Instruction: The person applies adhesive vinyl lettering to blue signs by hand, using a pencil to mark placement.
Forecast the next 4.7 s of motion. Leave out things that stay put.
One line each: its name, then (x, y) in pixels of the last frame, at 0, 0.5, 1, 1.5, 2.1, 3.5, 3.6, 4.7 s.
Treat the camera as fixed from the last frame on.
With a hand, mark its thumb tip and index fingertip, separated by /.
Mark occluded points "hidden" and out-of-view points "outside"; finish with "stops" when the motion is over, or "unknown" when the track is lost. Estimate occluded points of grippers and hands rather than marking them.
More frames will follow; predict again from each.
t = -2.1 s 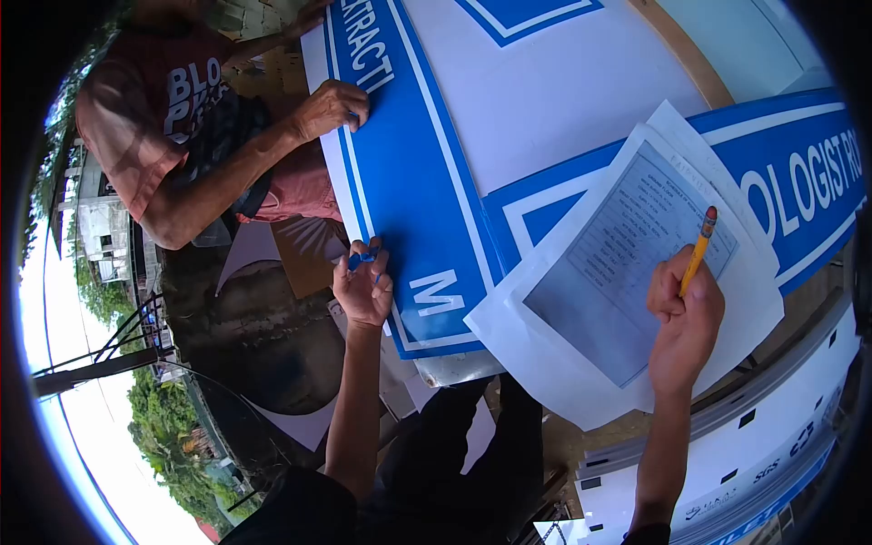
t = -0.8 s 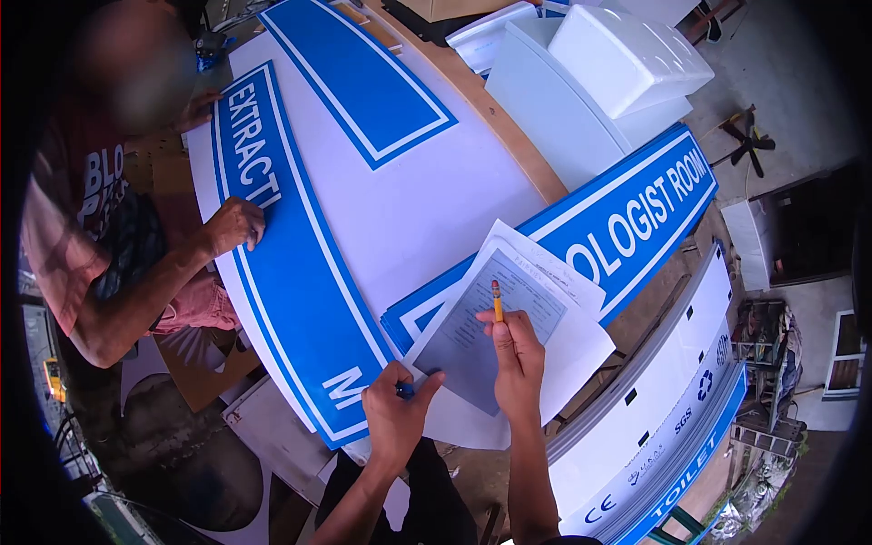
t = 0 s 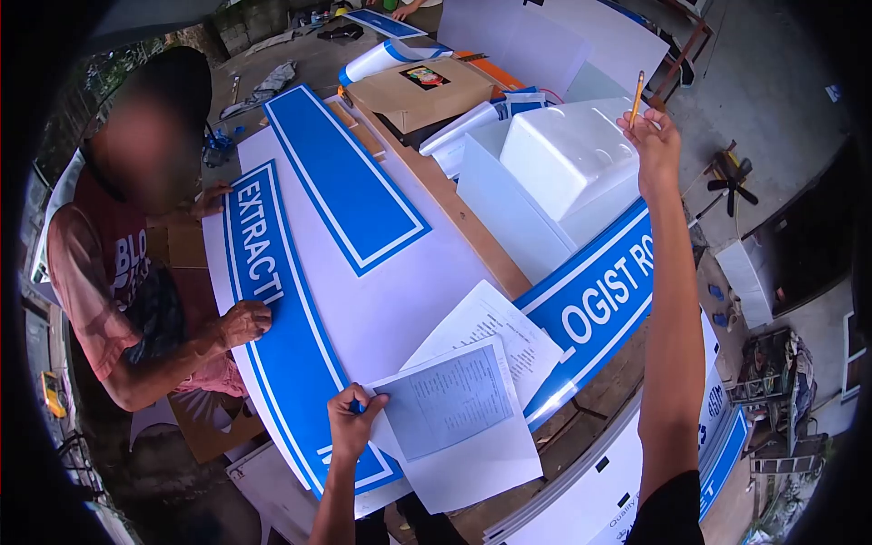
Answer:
yellow pencil: (636, 101) (594, 134) (583, 130) (580, 132) (613, 153) (601, 174) hidden hidden
printed paper sheets: (461, 395) (455, 391) (451, 395) (449, 394) (456, 367) (511, 204) (511, 204) hidden
white plastic box: (572, 157) (572, 157) (572, 157) (568, 148) (578, 156) (528, 189) (528, 189) hidden
crumpled wad of blue vinyl: (356, 406) (361, 396) (364, 396) (362, 393) (339, 378) hidden hidden hidden
left hand: (386, 396)/(368, 412) (388, 390)/(369, 401) (388, 389)/(372, 400) (387, 388)/(370, 398) (372, 373)/(350, 382) (451, 373)/(444, 352) (471, 435)/(454, 402) (357, 408)/(353, 407)
right hand: (633, 115)/(637, 104) (587, 149)/(589, 145) (580, 149)/(586, 146) (572, 153)/(585, 156) (577, 203)/(618, 167) (495, 364)/(487, 340) (469, 410)/(437, 400) (395, 473)/(399, 467)

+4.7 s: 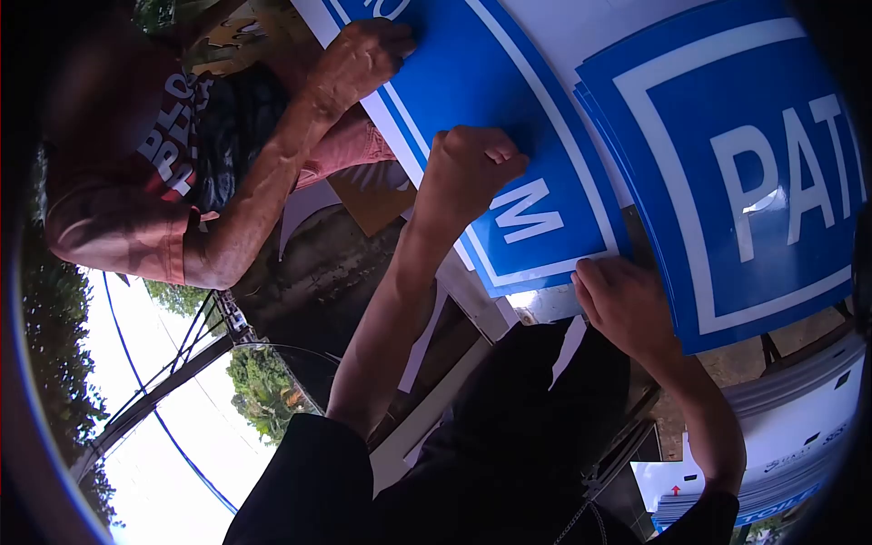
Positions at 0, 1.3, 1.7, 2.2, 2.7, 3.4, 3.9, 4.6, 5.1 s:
left hand: (521, 158)/(514, 157) (516, 161)/(509, 160) (520, 168)/(513, 164) (520, 167)/(517, 162) (518, 169)/(513, 168) (511, 172)/(521, 163) (508, 176)/(521, 167) (498, 173)/(516, 167) (500, 160)/(513, 152)
right hand: (574, 283)/(583, 273) (576, 285)/(583, 275) (575, 288)/(582, 277) (570, 289)/(580, 274) (569, 287)/(579, 275) (567, 298)/(578, 282) (568, 310)/(578, 291) (570, 310)/(576, 284) (575, 312)/(580, 289)

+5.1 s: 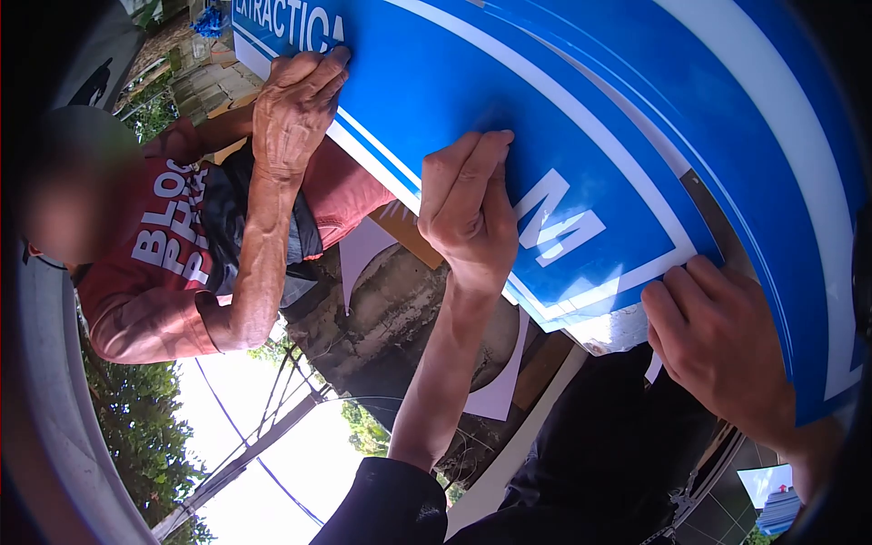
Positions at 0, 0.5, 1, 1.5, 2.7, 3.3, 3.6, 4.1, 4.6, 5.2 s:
left hand: (487, 149)/(497, 131) (486, 141)/(497, 120) (475, 144)/(492, 117) (476, 134)/(495, 117) (486, 107)/(482, 89) (468, 83)/(475, 76) (467, 82)/(466, 68) (480, 86)/(479, 76) (493, 97)/(484, 91) (488, 108)/(487, 94)
right hand: (659, 332)/(659, 302) (661, 322)/(663, 290) (658, 320)/(662, 290) (657, 326)/(659, 292) (660, 291)/(661, 259) (671, 289)/(671, 251) (672, 293)/(671, 252) (685, 310)/(690, 272) (686, 302)/(694, 282) (674, 312)/(683, 285)

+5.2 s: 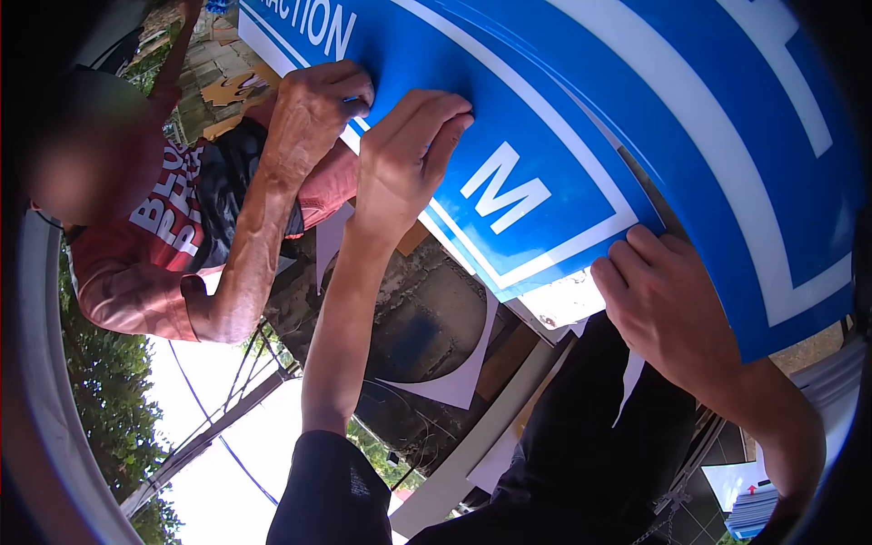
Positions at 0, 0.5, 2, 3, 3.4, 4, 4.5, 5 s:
left hand: (462, 117)/(462, 106) (456, 124)/(463, 117) (462, 117)/(467, 114) (463, 120)/(471, 115) (457, 132)/(471, 123) (438, 140)/(425, 128) (441, 144)/(429, 130) (435, 140)/(424, 124)
right hand: (613, 296)/(619, 273) (610, 300)/(615, 275) (614, 297)/(619, 274) (616, 301)/(619, 275) (611, 302)/(616, 274) (516, 164)/(516, 137) (493, 125)/(477, 108) (523, 119)/(486, 108)

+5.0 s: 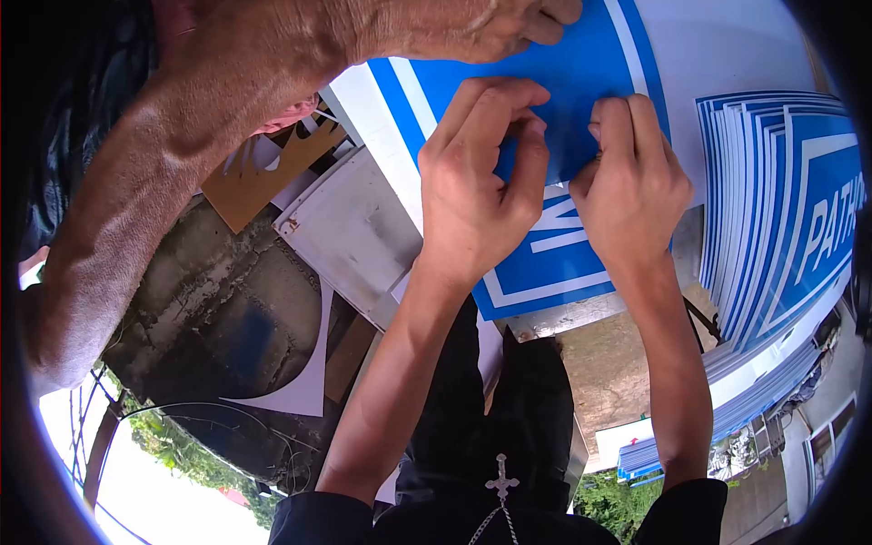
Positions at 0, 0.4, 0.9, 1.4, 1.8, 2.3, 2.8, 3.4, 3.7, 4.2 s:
crumpled wad of blue vinyl: hidden hidden hidden hidden hidden hidden hidden (662, 153) (644, 165) hidden
blue vinyl letter cutout: hidden hidden hidden (585, 137) (590, 143) (588, 136) (583, 142) (581, 151) (547, 144) (544, 89)
left hand: (528, 122)/(537, 98) (521, 125)/(529, 101) (523, 128)/(536, 102) (526, 129)/(541, 106) (574, 161)/(583, 132) (562, 145)/(569, 138) (567, 163)/(573, 139) (557, 162)/(563, 151) (540, 151)/(552, 143) (536, 94)/(544, 80)
right hand: (600, 146)/(603, 127) (603, 146)/(599, 133) (599, 137)/(594, 126) (604, 143)/(599, 139) (605, 139)/(601, 141) (618, 139)/(611, 121) (594, 139)/(595, 135) (617, 128)/(616, 104) (591, 141)/(594, 110) (568, 146)/(588, 87)

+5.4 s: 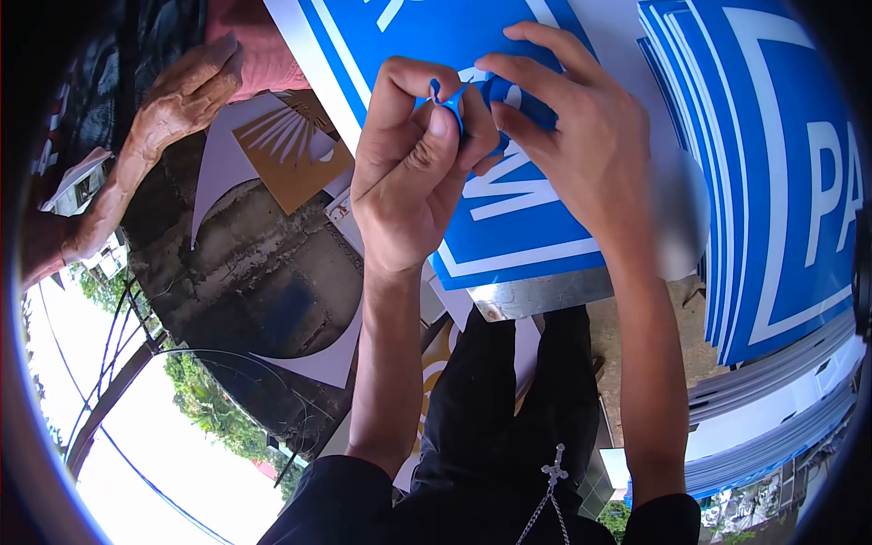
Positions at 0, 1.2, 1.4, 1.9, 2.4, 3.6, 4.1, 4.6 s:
crumpled wad of blue vinyl: hidden (600, 228) (589, 298) hidden hidden hidden hidden hidden
blue vinyl letter cutout: (439, 93) (527, 190) (544, 265) hidden hidden hidden hidden hidden
left hand: (440, 112)/(453, 96) (521, 224)/(512, 209) (555, 291)/(530, 257) (552, 481)/(567, 463) (422, 424)/(415, 405) (489, 477)/(514, 464) (472, 373)/(495, 362) (454, 339)/(460, 322)
right hand: (496, 109)/(497, 67) (524, 216)/(567, 227) (544, 266)/(565, 293) (578, 445)/(551, 430) (455, 451)/(445, 424) (605, 386)/(617, 371) (587, 395)/(591, 379) (591, 385)/(588, 371)

